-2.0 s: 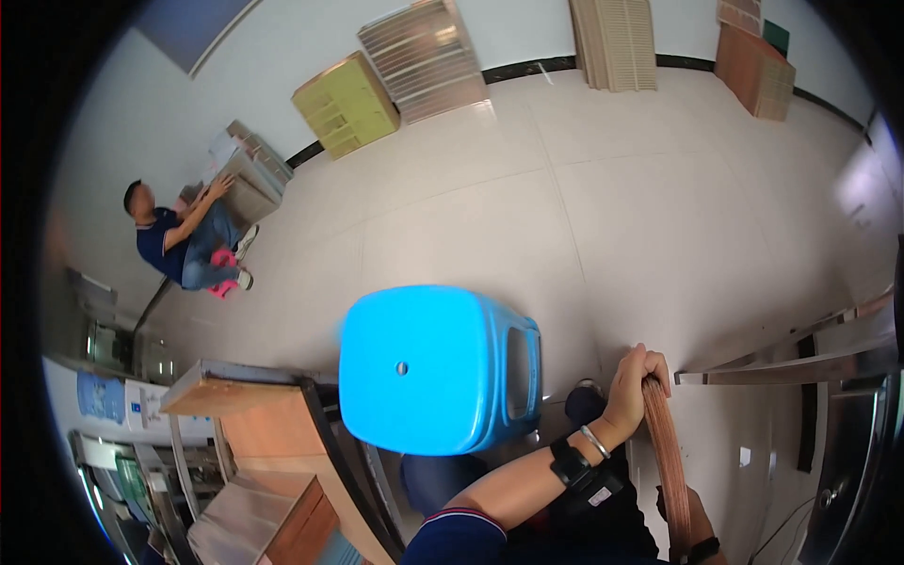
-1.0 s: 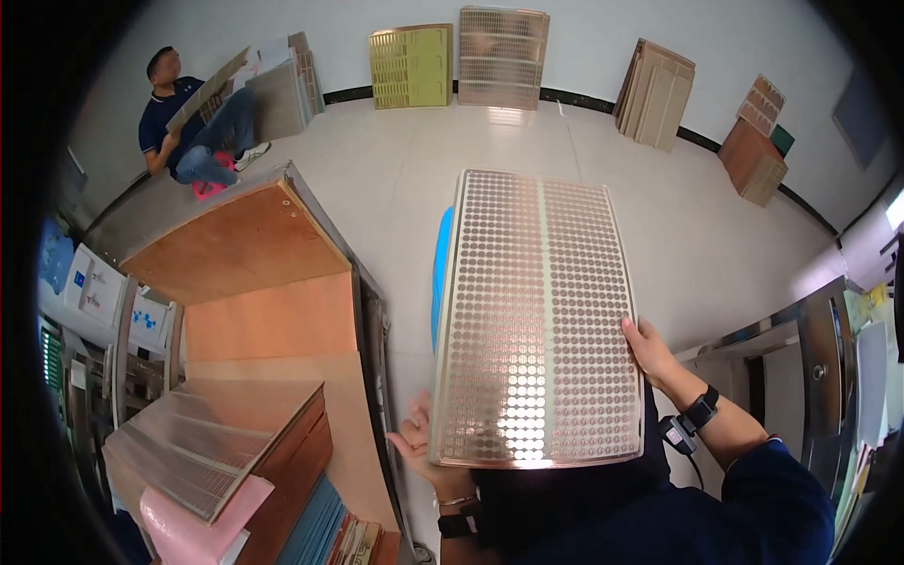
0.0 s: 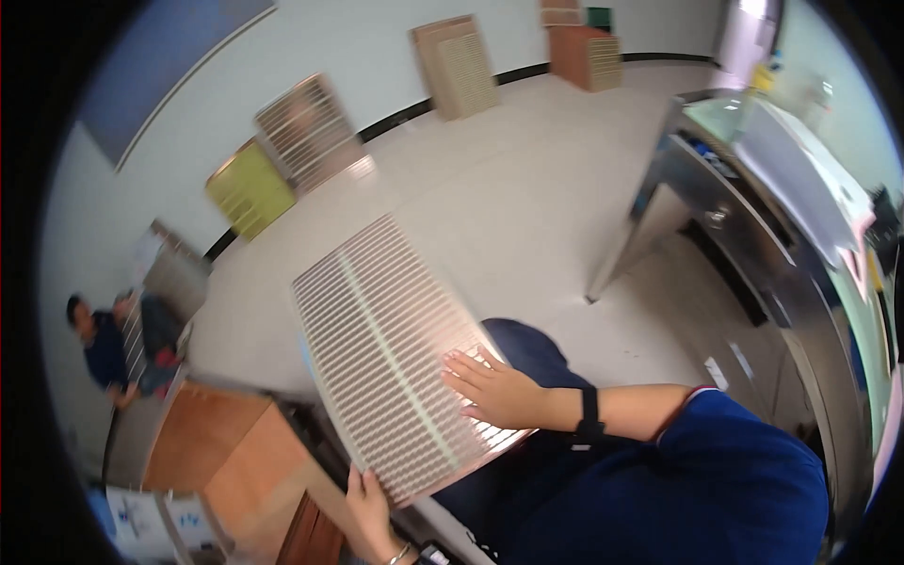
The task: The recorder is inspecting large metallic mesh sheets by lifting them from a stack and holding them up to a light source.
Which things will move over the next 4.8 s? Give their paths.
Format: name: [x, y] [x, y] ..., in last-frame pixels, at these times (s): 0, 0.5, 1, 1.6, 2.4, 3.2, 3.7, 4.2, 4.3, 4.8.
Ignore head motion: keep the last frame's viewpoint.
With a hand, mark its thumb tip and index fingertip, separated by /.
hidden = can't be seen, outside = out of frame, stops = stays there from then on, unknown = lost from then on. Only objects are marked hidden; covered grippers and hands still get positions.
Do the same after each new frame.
stack of copper mesh sheets: [395, 360] [464, 459] stops
copper mesh sheet: [395, 360] [386, 372] [376, 311] [381, 319] [379, 351] [405, 331] [439, 393] [381, 350] [368, 342] [349, 353]
left hand: [365, 473]/[357, 462] [333, 482]/[337, 474] [287, 476]/[288, 453] [325, 478]/[323, 455] [306, 487]/[304, 469] [304, 494]/[305, 479] [250, 478]/[276, 464] [294, 503]/[297, 463] [300, 503]/[294, 467] [330, 477]/[302, 460]
right hand: [465, 409]/[448, 370] [474, 402]/[449, 360] [489, 262]/[466, 255] [586, 205]/[569, 199] [581, 217]/[560, 214] [543, 245]/[520, 242] [543, 231]/[534, 219] [549, 229]/[528, 211] [548, 228]/[529, 208] [540, 262]/[535, 241]

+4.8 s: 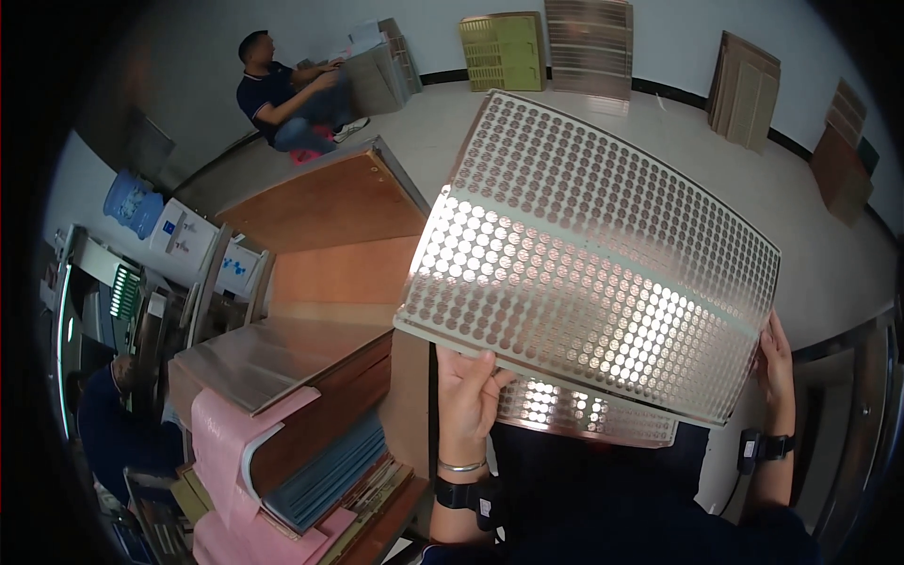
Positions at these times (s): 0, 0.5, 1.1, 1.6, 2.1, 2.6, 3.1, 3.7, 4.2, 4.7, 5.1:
stack of copper mesh sheets: [579, 415] [579, 415] [579, 415] [579, 415] [579, 415] [579, 415] [579, 415] [605, 293] [608, 248] [596, 231] [601, 212]
copper mesh sheet: [600, 261] [582, 252] [584, 268] [485, 252] [339, 184] [309, 256] [258, 369] [297, 336] stops
copper mesh sheet: hidden hidden hidden hidden [587, 279] [587, 279] [587, 279] [605, 292] [608, 251] [595, 236] [601, 220]
wood-lined metal cart: [311, 339] [311, 339] [311, 339] [311, 339] [285, 471] [299, 424] [320, 357] stops
left hand: [489, 352]/[463, 313] [460, 363]/[430, 326] [421, 367]/[396, 341] [369, 406]/[362, 372] outside outside [372, 458]/[362, 444] [503, 364]/[498, 355] [513, 301]/[509, 301] [498, 329]/[487, 320] [558, 334]/[551, 329]
right hand: [765, 326]/[765, 305] [761, 322]/[764, 297] [752, 312]/[748, 276] [731, 275]/[713, 244] [511, 192]/[498, 182] [391, 253]/[411, 258] [362, 360]/[334, 339] [703, 279]/[704, 272] [689, 225]/[675, 234] [682, 200]/[668, 209] [659, 133]/[661, 125]

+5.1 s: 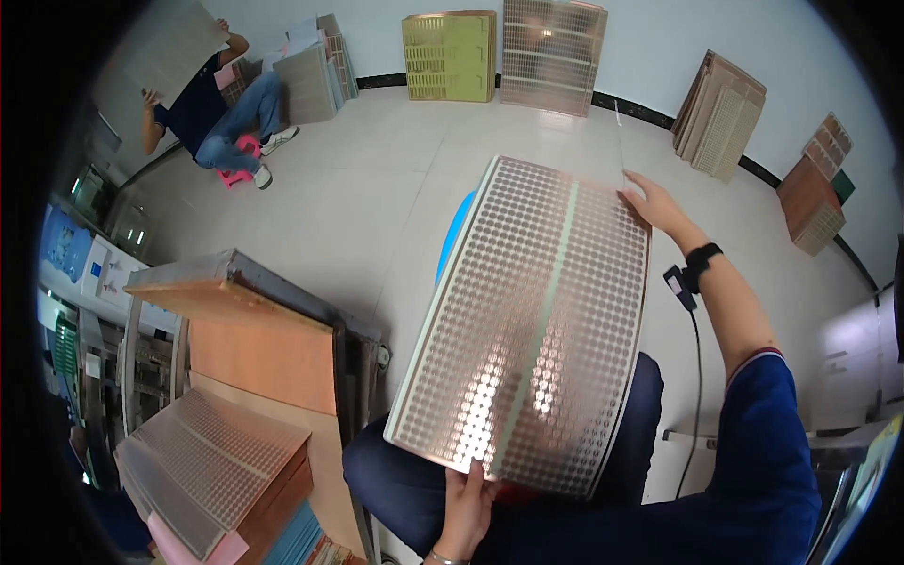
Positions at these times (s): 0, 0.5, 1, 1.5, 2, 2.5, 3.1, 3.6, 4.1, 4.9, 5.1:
stack of copper mesh sheets: [534, 322] [511, 301] [506, 301] hidden hidden hidden hidden [663, 321] stops
copper mesh sheet: [534, 322] [512, 301] [508, 296] [507, 297] [561, 313] [564, 295] [512, 311] [519, 370] [420, 250] [470, 228] [488, 255]
left hand: [475, 465]/[469, 450] [377, 355]/[385, 355] [365, 360]/[364, 340] [331, 388]/[330, 359] [318, 406]/[319, 379] [312, 407]/[311, 380] [302, 425]/[297, 395] [293, 412]/[296, 371] [385, 423]/[397, 371] [349, 436]/[388, 377] [448, 436]/[445, 393]
right hand: [624, 192]/[626, 177] [655, 237]/[658, 255] [659, 268]/[672, 247] [713, 265]/[700, 254] [738, 300]/[722, 282] [731, 312]/[718, 291] [728, 314]/[719, 294] [734, 275]/[710, 268] [650, 325]/[634, 303] [619, 364]/[605, 326] [604, 377]/[579, 350]

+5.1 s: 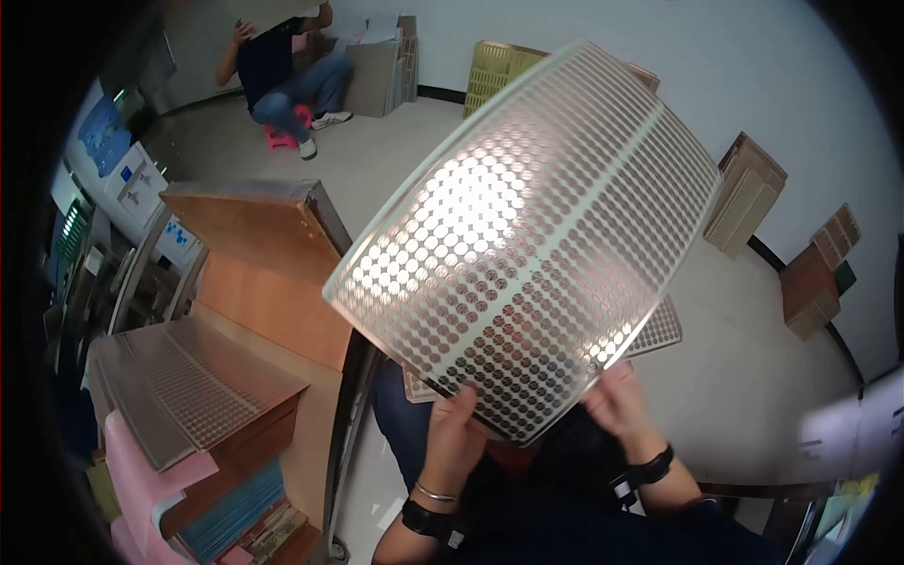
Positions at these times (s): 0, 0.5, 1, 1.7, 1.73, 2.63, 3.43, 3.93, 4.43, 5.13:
copper mesh sheet: [534, 247] [537, 318] [523, 316] [571, 313] [572, 311] [543, 316] [517, 331] [530, 389] [563, 325] [514, 293]
left hand: [469, 389]/[470, 357] [394, 382]/[411, 362] [361, 379]/[371, 362] [336, 389]/[340, 370] [335, 388]/[339, 370] [312, 394]/[318, 379] [353, 399]/[362, 373] [376, 363]/[361, 328] [403, 365]/[410, 329] [359, 360]/[360, 321]
right hand: [606, 368]/[587, 345] [716, 341]/[708, 329] [708, 354]/[705, 334] [694, 378]/[689, 345] [697, 377]/[690, 344] [697, 379]/[681, 366] [708, 355]/[703, 339] [734, 283]/[714, 265] [732, 348]/[719, 331] [730, 344]/[719, 326]

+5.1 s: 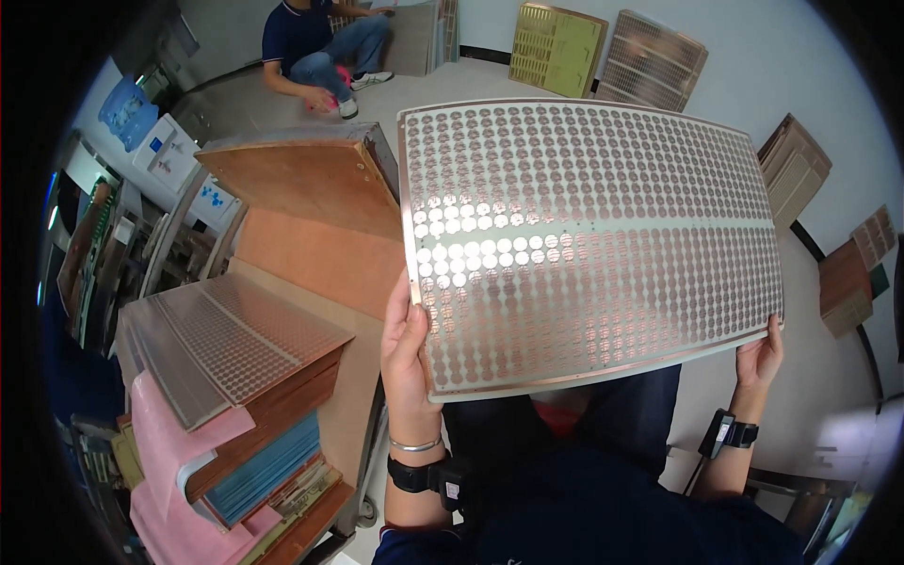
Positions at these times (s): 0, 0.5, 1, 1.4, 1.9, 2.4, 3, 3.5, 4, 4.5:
copper mesh sheet: [593, 237] [504, 282] [405, 131] [274, 232] [252, 333] stops
copper mesh sheet: [576, 248] [576, 248] [576, 248] [576, 248] [576, 248] [584, 261] [588, 241] [594, 243] [540, 182] [598, 176]
left hand: [421, 304]/[421, 263] [313, 322]/[348, 275] [353, 343]/[384, 306] [416, 386]/[432, 370] [406, 364]/[420, 355] [462, 317]/[461, 298] [457, 318]/[450, 286] [373, 313]/[375, 279] [499, 302]/[494, 270] [408, 298]/[456, 256]
right hand: [778, 322]/[770, 302] [768, 283]/[740, 275] [751, 226]/[724, 205] [361, 265]/[373, 278] [399, 375]/[368, 352] [712, 283]/[724, 267] [733, 284]/[738, 268] [745, 305]/[732, 292] [686, 320]/[662, 295] [687, 292]/[675, 263]

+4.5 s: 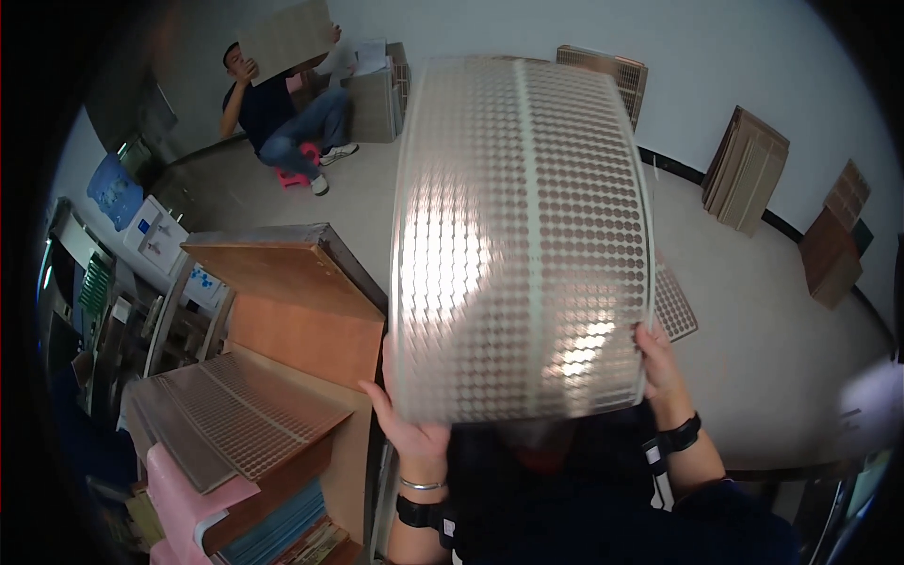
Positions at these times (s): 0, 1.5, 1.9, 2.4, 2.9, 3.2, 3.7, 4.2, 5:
copper mesh sheet: [523, 243] [529, 315] [567, 368] [553, 342] [529, 338] [521, 334] [505, 334] [508, 407] [306, 297]
left hand: [370, 378]/[408, 337] [322, 413]/[327, 398] [359, 399]/[374, 377] [394, 405]/[404, 379] [352, 418]/[353, 398] [335, 434]/[335, 416] [321, 441]/[326, 423] [294, 419]/[292, 404] [369, 421]/[377, 405]
right hand: [634, 330]/[622, 302] [704, 315]/[694, 302] [721, 270]/[707, 261] [689, 278]/[668, 274] [728, 287]/[696, 278] [711, 291]/[672, 290] [682, 290]/[654, 283] [694, 268]/[688, 260] [420, 309]/[419, 307]

